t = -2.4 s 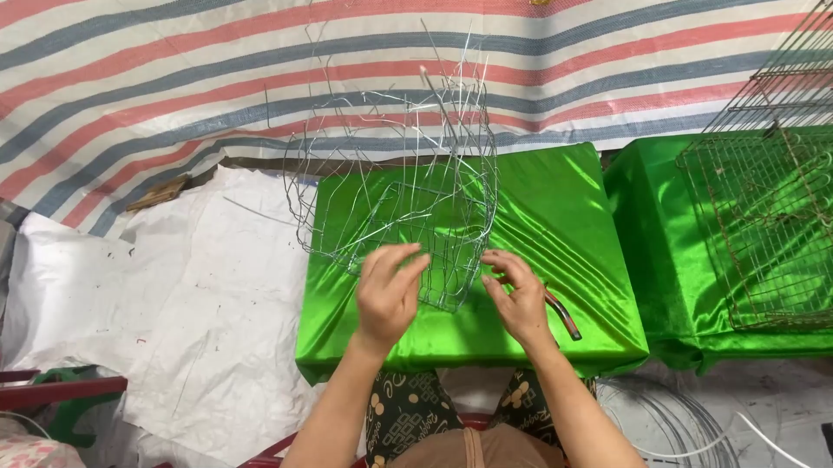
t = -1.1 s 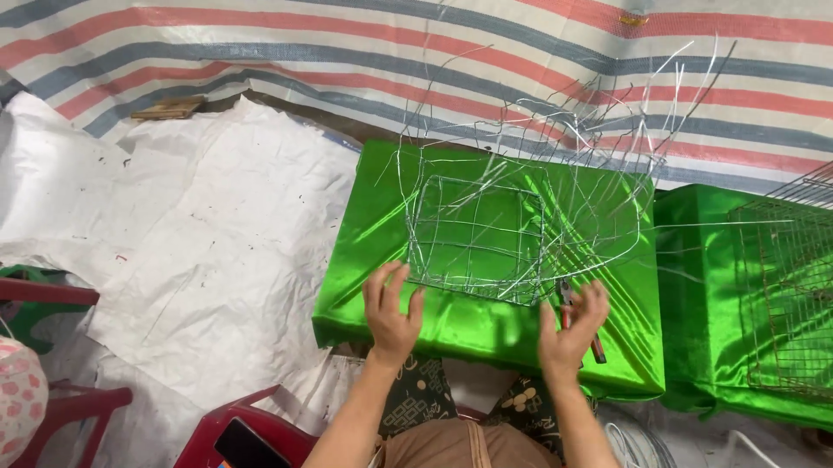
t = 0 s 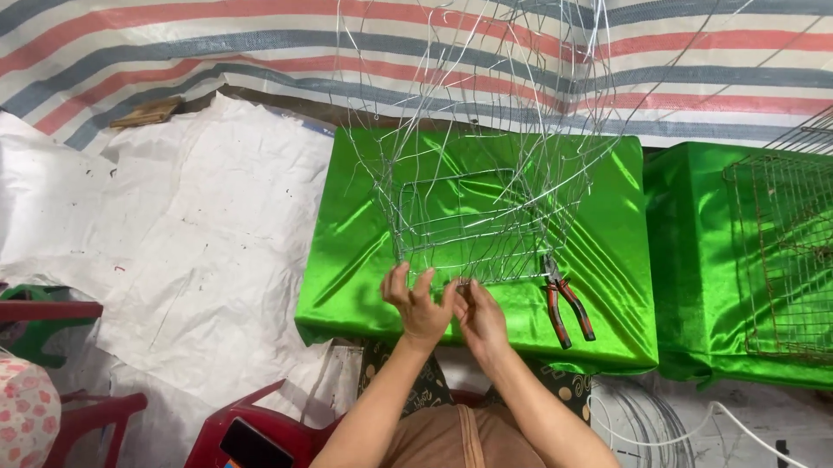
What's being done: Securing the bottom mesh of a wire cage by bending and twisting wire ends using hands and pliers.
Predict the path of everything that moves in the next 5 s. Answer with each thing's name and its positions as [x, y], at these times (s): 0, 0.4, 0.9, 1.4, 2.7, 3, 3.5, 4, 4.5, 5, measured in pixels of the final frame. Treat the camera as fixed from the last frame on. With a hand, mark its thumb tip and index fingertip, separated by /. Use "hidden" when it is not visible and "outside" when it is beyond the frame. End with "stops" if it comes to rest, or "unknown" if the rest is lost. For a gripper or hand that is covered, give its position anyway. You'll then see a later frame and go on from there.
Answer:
unfinished silver wire cage: [475, 182] [475, 181] [475, 192] [480, 198] [484, 195] [486, 196] [487, 200] [487, 198] [483, 165] [486, 164]
left hand: [455, 278]/[431, 271] [462, 265]/[439, 248] [446, 281]/[430, 272] [445, 286]/[427, 279] [447, 289]/[430, 285] [447, 288]/[428, 283] [452, 291]/[436, 283] [446, 287]/[436, 277] [453, 252]/[444, 232] [461, 253]/[452, 239]
right hand: [476, 284]/[469, 286] [475, 282]/[472, 289] [474, 291]/[470, 292] [479, 307]/[484, 280] [478, 308]/[504, 273] [470, 306]/[479, 268] [486, 300]/[482, 271] [488, 300]/[485, 269] [469, 286]/[460, 275] [462, 275]/[453, 275]

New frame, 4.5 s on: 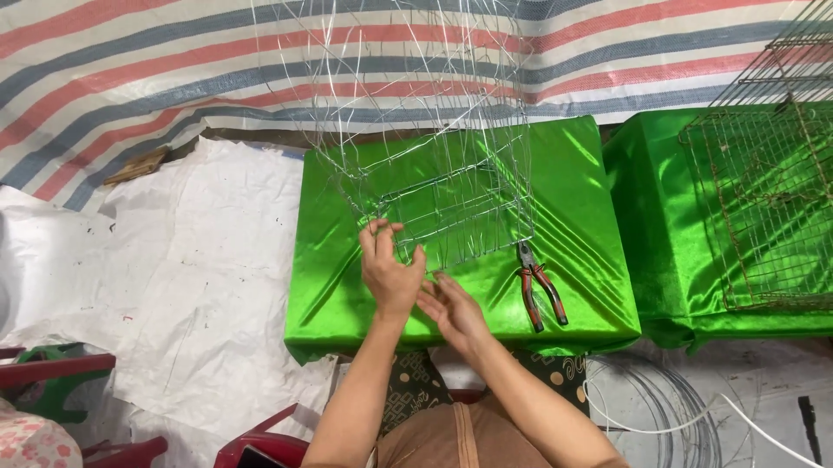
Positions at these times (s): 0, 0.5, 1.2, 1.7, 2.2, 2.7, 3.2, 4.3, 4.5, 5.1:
unfinished silver wire cage: [432, 162] [436, 161] [433, 162] [432, 162] [434, 161] [434, 160] [432, 160] [432, 160] [431, 160] [444, 181]
left hand: [414, 250]/[401, 231] [421, 249]/[409, 236] [419, 256]/[405, 242] [419, 252]/[407, 248] [417, 249]/[410, 246] [419, 249]/[412, 245] [445, 245]/[389, 224] [431, 245]/[399, 222] [427, 245]/[398, 222] [441, 271]/[419, 260]
right hand: [441, 281]/[432, 272] [435, 271]/[425, 272] [420, 276]/[415, 271] [423, 279]/[417, 277] [450, 275]/[442, 269] [445, 273]/[435, 267] [436, 272]/[431, 265] [433, 271]/[429, 262] [432, 272]/[431, 261] [457, 286]/[465, 255]

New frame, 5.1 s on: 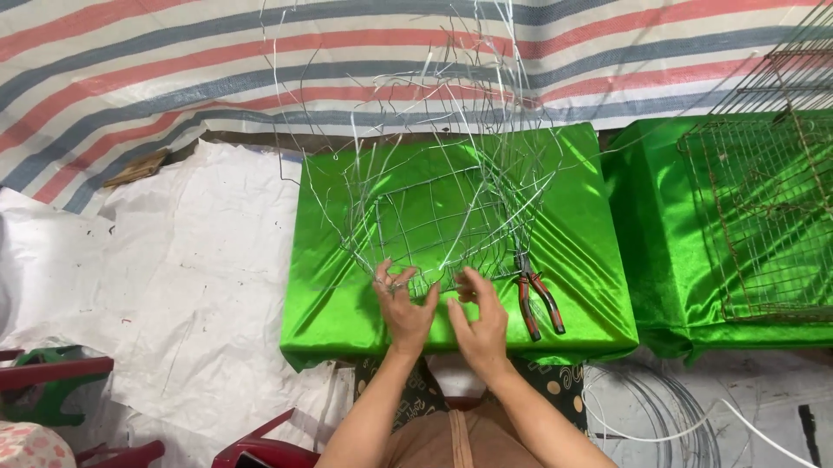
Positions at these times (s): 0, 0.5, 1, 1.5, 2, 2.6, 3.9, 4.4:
left hand: [437, 283]/[415, 271] [429, 287]/[411, 270] [409, 306]/[399, 296] [415, 277]/[420, 269] [420, 274]/[423, 275] [429, 271]/[418, 271] [426, 280]/[406, 261] [426, 267]/[411, 266]
right hand: [452, 299]/[461, 268] [430, 277]/[432, 270] [427, 277]/[439, 272] [463, 283]/[471, 265] [433, 283]/[423, 271] [467, 289]/[465, 267] [451, 297]/[441, 272] [445, 301]/[436, 275]

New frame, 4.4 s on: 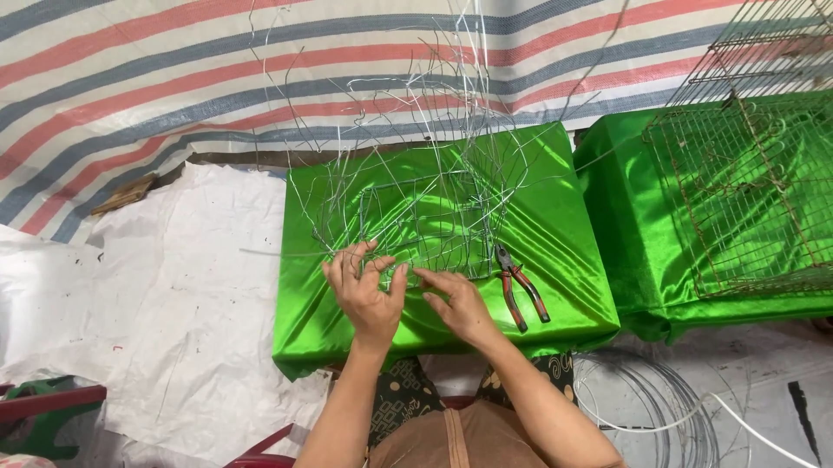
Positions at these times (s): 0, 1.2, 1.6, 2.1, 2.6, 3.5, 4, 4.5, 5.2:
unfinished silver wire cage: [416, 198] [397, 210] [391, 213] [391, 210] [396, 207] [398, 201] [402, 202] [401, 201] [399, 208]
left hand: [404, 263]/[391, 264] [387, 307]/[388, 302] [377, 309]/[383, 304] [390, 272]/[401, 253] [392, 255]/[398, 255] [404, 254]/[404, 240] [398, 251]/[399, 243] [398, 252]/[401, 237] [389, 251]/[405, 227]
right hand: [427, 297]/[417, 272] [425, 300]/[418, 274] [427, 291]/[420, 257] [405, 290]/[428, 238] [395, 285]/[394, 252] [427, 257]/[415, 241] [411, 284]/[428, 290] [409, 258]/[408, 256] [440, 322]/[438, 323]

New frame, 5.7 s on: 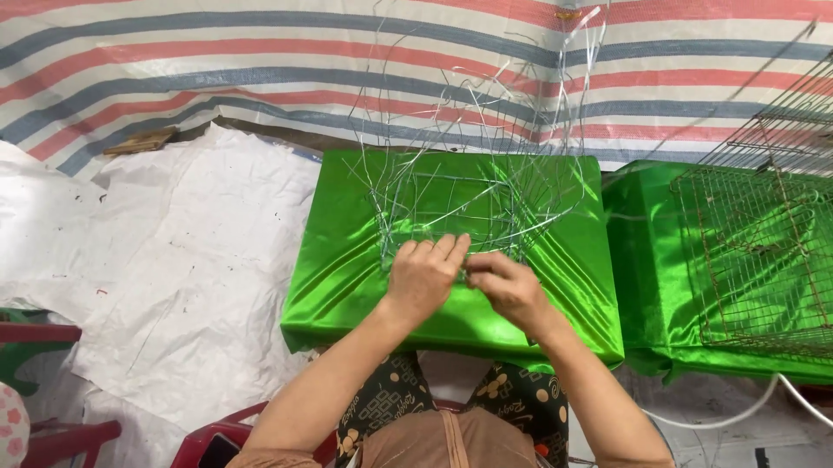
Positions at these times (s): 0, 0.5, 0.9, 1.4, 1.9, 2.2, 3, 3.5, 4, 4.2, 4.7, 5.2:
unfinished silver wire cage: [458, 198] [460, 201] [464, 204] [461, 201] [454, 200] [450, 201] [458, 203] [459, 205] [478, 200] [474, 194] stops
left hand: [450, 255]/[464, 240] [453, 257]/[457, 251] [463, 266]/[464, 237] [455, 275]/[448, 257] [439, 279]/[443, 273] [437, 272]/[428, 250] [472, 257]/[458, 246] [449, 294]/[447, 277] [475, 282]/[488, 262] [498, 278]/[503, 276] [467, 253]/[475, 240] [450, 256]/[463, 219]
right hand: [467, 277]/[467, 285] [465, 247]/[467, 256] [481, 274]/[477, 266] [468, 265]/[465, 265] [455, 273]/[459, 263] [457, 281]/[455, 265] [456, 258]/[453, 262] [453, 268]/[452, 259] [471, 280]/[453, 274] [464, 281]/[455, 272] [474, 258]/[461, 252] [468, 252]/[473, 253]

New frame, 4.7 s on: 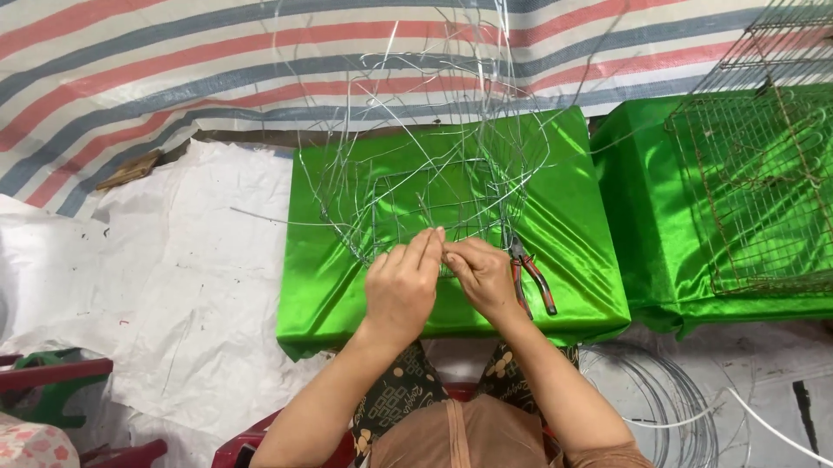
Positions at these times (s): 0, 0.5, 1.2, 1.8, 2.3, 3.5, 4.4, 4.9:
unfinished silver wire cage: [429, 186] [423, 187] [422, 192] [425, 195] [414, 196] [421, 196] [439, 188] [438, 189]
left hand: [431, 251]/[438, 235] [417, 254]/[420, 216] [436, 260]/[427, 224] [438, 249]/[443, 260] [444, 259]/[446, 272] [428, 249]/[434, 247] [451, 253]/[430, 253] [449, 252]/[444, 242]
right hand: [447, 251]/[432, 245] [428, 252]/[436, 252] [440, 234]/[438, 233] [427, 221]/[425, 207] [440, 261]/[443, 250] [435, 231]/[446, 244] [449, 243]/[461, 261] [444, 284]/[453, 291]

